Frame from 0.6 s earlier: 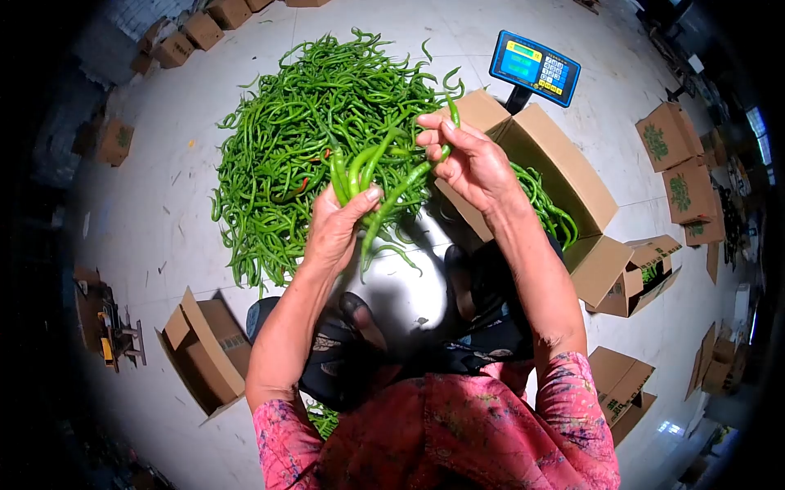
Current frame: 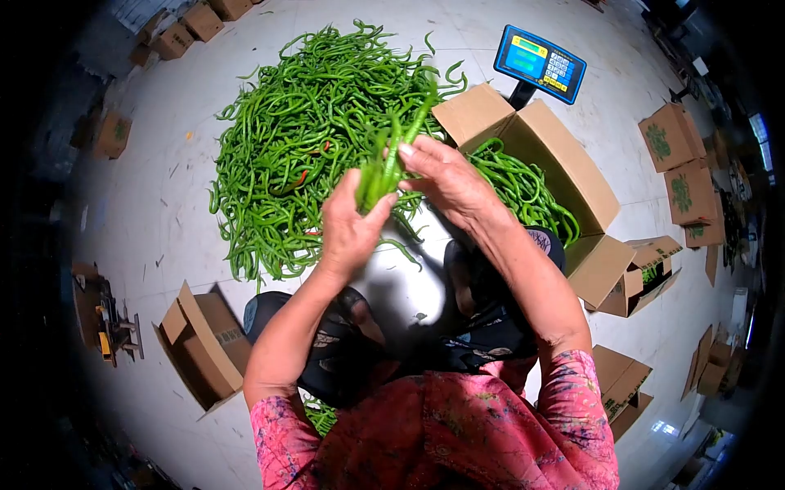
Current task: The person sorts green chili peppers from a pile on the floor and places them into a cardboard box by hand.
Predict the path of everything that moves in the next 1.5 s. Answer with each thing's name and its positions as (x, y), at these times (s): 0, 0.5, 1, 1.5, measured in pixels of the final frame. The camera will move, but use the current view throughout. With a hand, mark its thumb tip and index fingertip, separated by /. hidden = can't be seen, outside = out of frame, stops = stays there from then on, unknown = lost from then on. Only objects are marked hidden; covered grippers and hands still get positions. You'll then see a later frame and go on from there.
bunch of green chili peppers: (384, 169) (401, 176) (366, 205) (363, 205)
left hand: (393, 198)/(379, 179) (373, 175)/(377, 169) (320, 157)/(345, 155) (331, 153)/(349, 165)
right hand: (402, 148)/(390, 149) (406, 162)/(396, 137) (375, 169)/(368, 162) (349, 208)/(340, 193)

